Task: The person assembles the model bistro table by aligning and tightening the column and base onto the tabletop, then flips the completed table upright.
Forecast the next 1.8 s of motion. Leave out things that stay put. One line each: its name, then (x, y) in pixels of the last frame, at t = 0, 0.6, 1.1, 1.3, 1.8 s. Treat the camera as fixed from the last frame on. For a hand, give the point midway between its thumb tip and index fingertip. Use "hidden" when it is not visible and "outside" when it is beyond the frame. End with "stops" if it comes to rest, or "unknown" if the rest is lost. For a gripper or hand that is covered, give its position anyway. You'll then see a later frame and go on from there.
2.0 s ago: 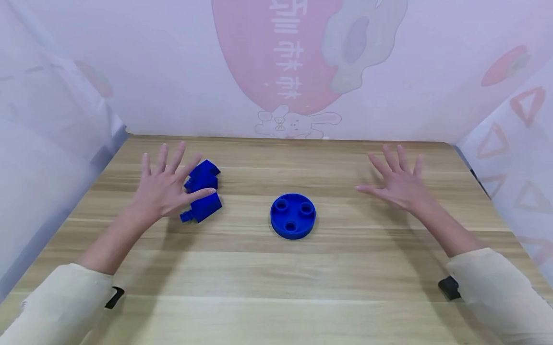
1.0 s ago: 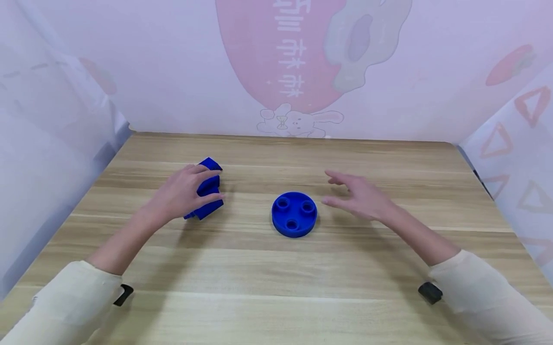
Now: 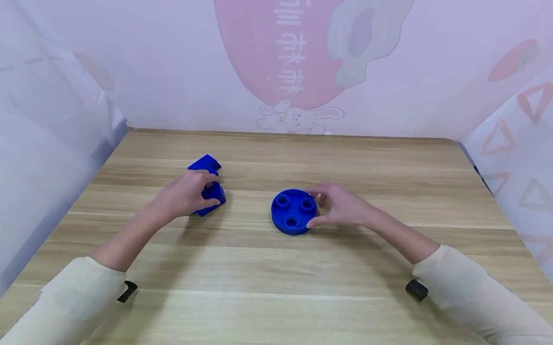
blue threaded table leg: (210, 199) (231, 188) (252, 185) (259, 186) (274, 192)
left hand: (211, 192) (227, 181) (242, 179) (248, 179) (261, 186)

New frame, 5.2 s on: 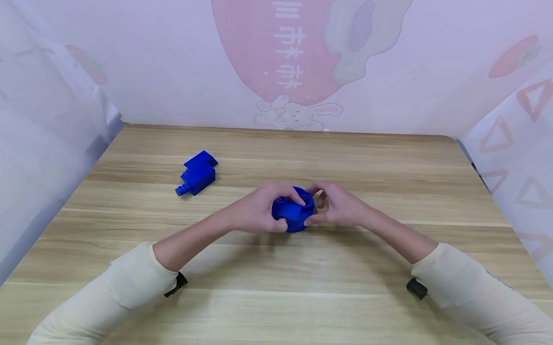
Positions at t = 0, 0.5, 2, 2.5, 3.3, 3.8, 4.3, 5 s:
blue threaded table leg: (293, 215) (289, 214) (284, 205) (292, 206) (296, 209) (295, 215) stops
left hand: (284, 214) (286, 215) (278, 200) (285, 200) (289, 205) (287, 215) stops

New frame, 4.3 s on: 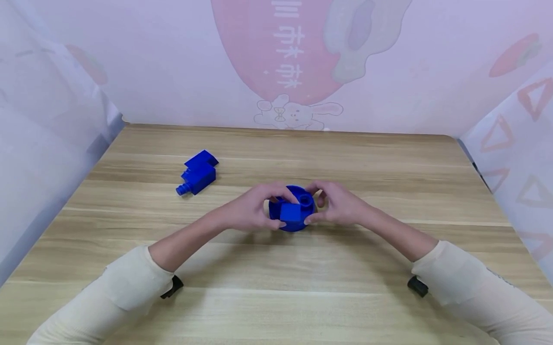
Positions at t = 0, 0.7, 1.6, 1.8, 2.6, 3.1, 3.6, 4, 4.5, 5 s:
blue threaded table leg: (291, 215) (290, 215) (290, 215) (290, 215) (290, 214) (290, 214) (289, 213) (297, 212) (303, 210) (305, 205)
left hand: (281, 215) (283, 215) (282, 215) (282, 215) (273, 212) (240, 186) (217, 174) (206, 169) stops
right hand: (294, 207) (294, 207) (294, 206) (294, 206) (295, 201) (284, 212) (279, 216) (286, 213) (291, 210) (295, 205)

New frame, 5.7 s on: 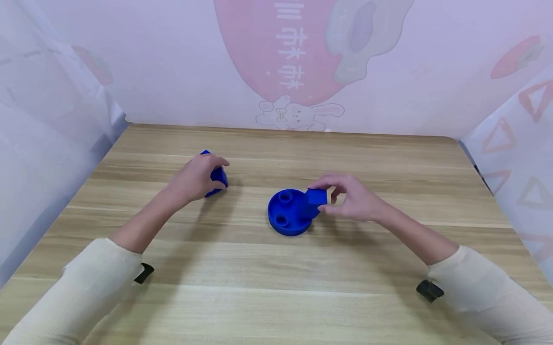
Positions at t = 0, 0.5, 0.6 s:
blue threaded table leg: (216, 181) (266, 188) (273, 190)
left hand: (219, 176) (254, 179) (258, 182)

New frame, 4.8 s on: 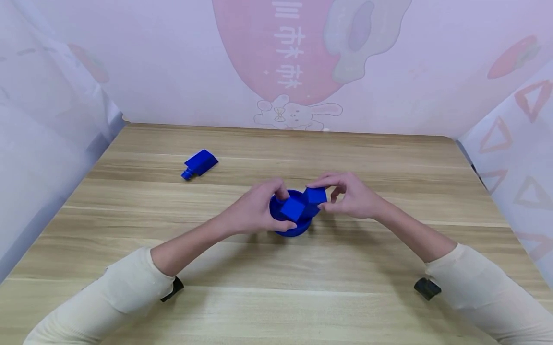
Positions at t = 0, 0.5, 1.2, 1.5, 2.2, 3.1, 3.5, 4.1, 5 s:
blue threaded table leg: (290, 212) (281, 212) (278, 213) (278, 211) (277, 207) (283, 207) (285, 206) (288, 213) (287, 215)
left hand: (281, 213) (276, 213) (268, 212) (270, 211) (269, 205) (276, 199) (276, 201) (281, 211) (278, 216)

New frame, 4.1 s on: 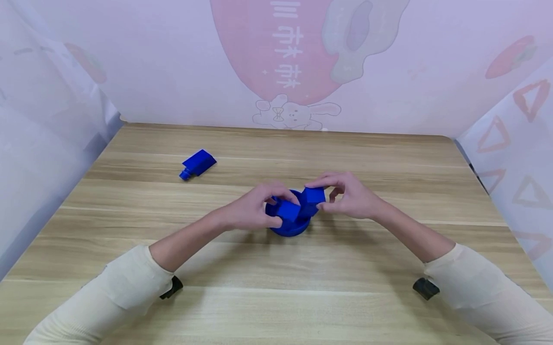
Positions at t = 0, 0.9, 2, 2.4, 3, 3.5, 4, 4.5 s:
left hand: (280, 211) (277, 217) (270, 218) (271, 219) (269, 221) (272, 220) (271, 217) (271, 216)

